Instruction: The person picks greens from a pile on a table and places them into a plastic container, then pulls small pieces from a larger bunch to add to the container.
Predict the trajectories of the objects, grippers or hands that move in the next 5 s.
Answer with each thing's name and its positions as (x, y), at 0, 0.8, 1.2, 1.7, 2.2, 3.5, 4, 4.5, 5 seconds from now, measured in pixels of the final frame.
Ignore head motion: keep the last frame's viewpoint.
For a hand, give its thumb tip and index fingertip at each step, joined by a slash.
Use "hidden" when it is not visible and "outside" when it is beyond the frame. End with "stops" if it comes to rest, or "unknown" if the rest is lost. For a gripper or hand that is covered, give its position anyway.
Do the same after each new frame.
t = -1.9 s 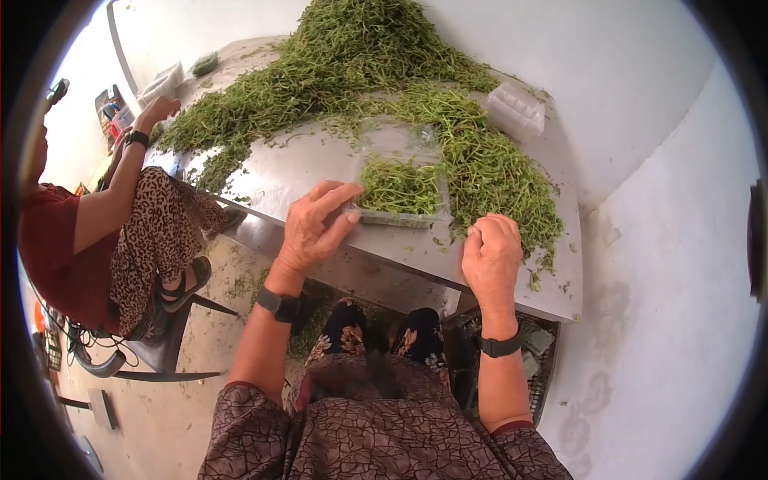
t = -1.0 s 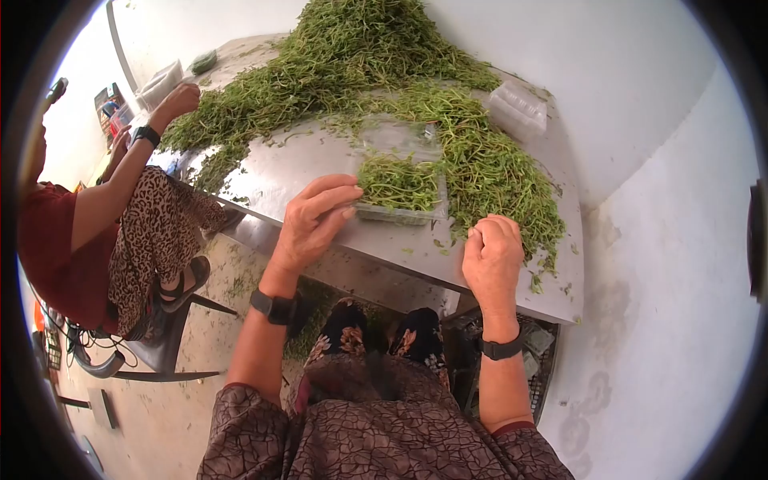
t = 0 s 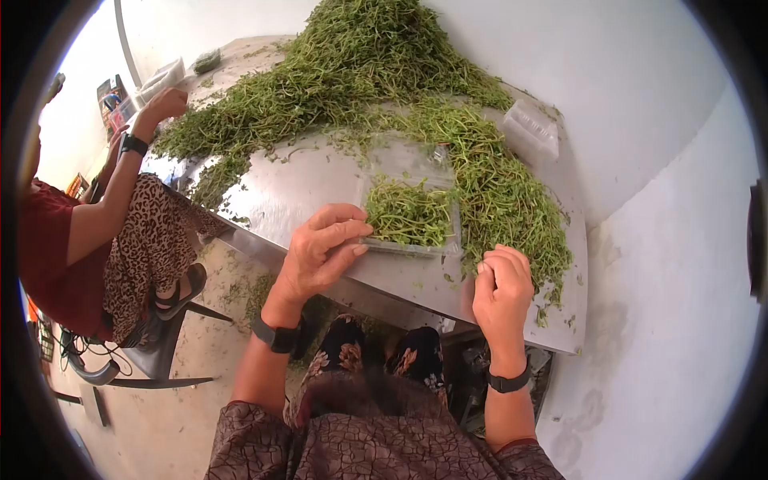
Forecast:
clear plastic clamshell container: (409, 204) (407, 201) (413, 199) (397, 205) (378, 195) (372, 181) stops
left hand: (359, 248)/(366, 230) (383, 257)/(390, 240) (409, 262)/(414, 241) (327, 183)/(331, 186) (321, 172)/(322, 186) (311, 160)/(316, 177) (307, 158)/(308, 171) (305, 161)/(306, 175) (306, 165)/(313, 180)
right hand: (485, 268)/(487, 267) (466, 233)/(478, 221) (466, 218)/(478, 212) (458, 219)/(468, 208) (446, 199)/(452, 188) (435, 180)/(439, 173) (429, 173)/(432, 167) (461, 155)/(468, 149) (477, 144)/(478, 146)

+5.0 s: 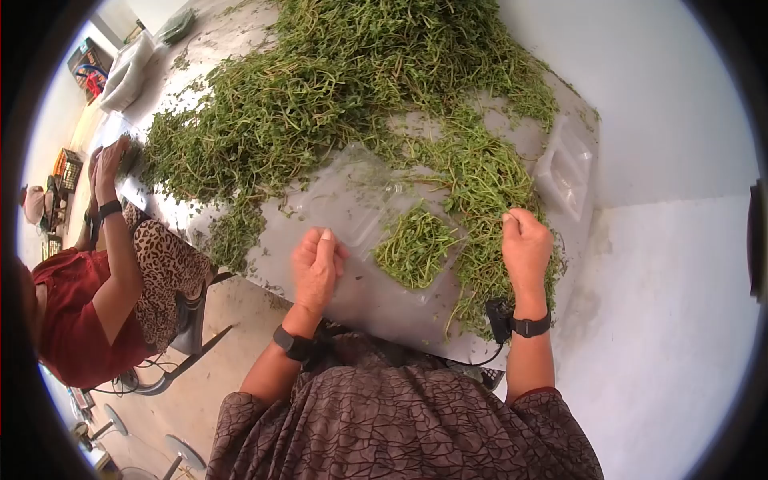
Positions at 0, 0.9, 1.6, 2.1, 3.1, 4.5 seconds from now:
green sprig: (503, 210) (460, 238) (442, 253) hidden hidden hidden
right hand: (506, 216)/(507, 214) (461, 254)/(457, 260) (444, 261)/(442, 259) (442, 271)/(445, 267) (440, 277)/(439, 264) (451, 245)/(458, 251)

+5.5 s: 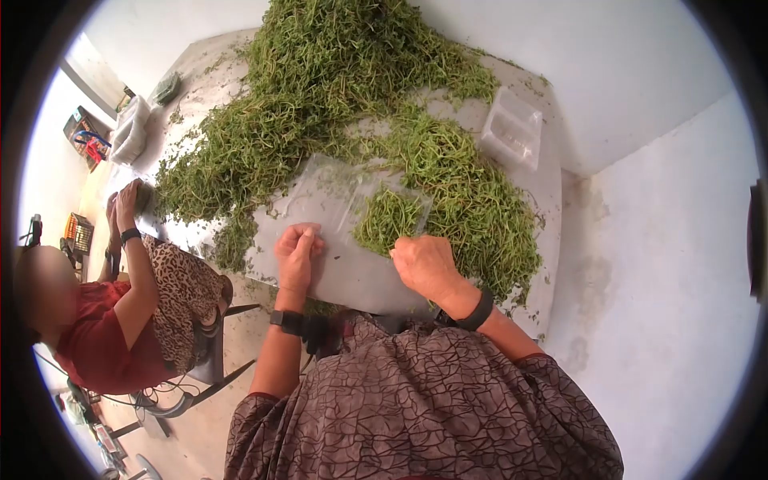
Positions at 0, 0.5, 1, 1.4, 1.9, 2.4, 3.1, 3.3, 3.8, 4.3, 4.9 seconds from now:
green sprig: hidden hidden (465, 204) (473, 207) (412, 220) (412, 232) hidden hidden hidden hidden hidden
right hand: (395, 252)/(406, 256) (458, 210)/(466, 215) (469, 203)/(474, 208) (477, 201)/(476, 210) (423, 207)/(422, 211) (427, 237)/(426, 231) (409, 252)/(408, 246) (398, 253)/(402, 245) (427, 225)/(430, 217) (451, 213)/(454, 195) (465, 201)/(462, 197)

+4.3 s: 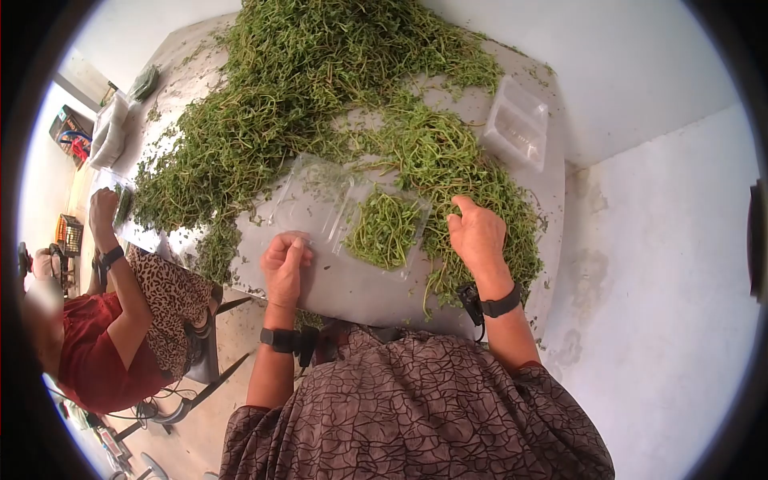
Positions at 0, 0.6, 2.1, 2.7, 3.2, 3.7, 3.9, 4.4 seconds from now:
green sprig: hidden (460, 204) (413, 217) hidden hidden hidden hidden hidden
left hand: (298, 239)/(304, 239) (298, 240)/(304, 238) (299, 239)/(308, 245) (377, 259)/(379, 234) (399, 268)/(405, 243) stops
right hand: (450, 218)/(453, 198) (466, 206)/(463, 202) (422, 236)/(421, 228) (420, 253)/(421, 228) (416, 249)/(417, 224) (420, 247)/(419, 221) (416, 244)/(413, 217) (437, 232)/(441, 203)

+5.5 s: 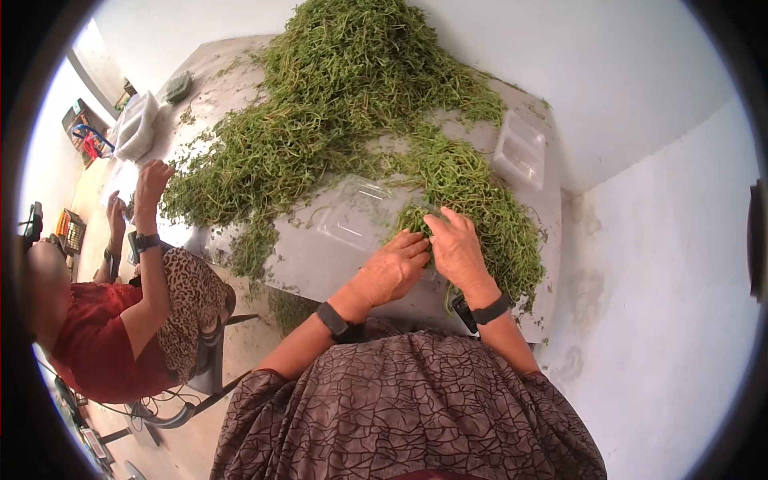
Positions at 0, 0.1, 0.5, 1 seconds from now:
left hand: (420, 272)/(427, 254) (414, 271)/(424, 256) (322, 238)/(319, 233) (331, 218)/(332, 217)
right hand: (435, 235)/(429, 215) (437, 234)/(431, 213) (455, 230)/(459, 209) (453, 245)/(460, 225)

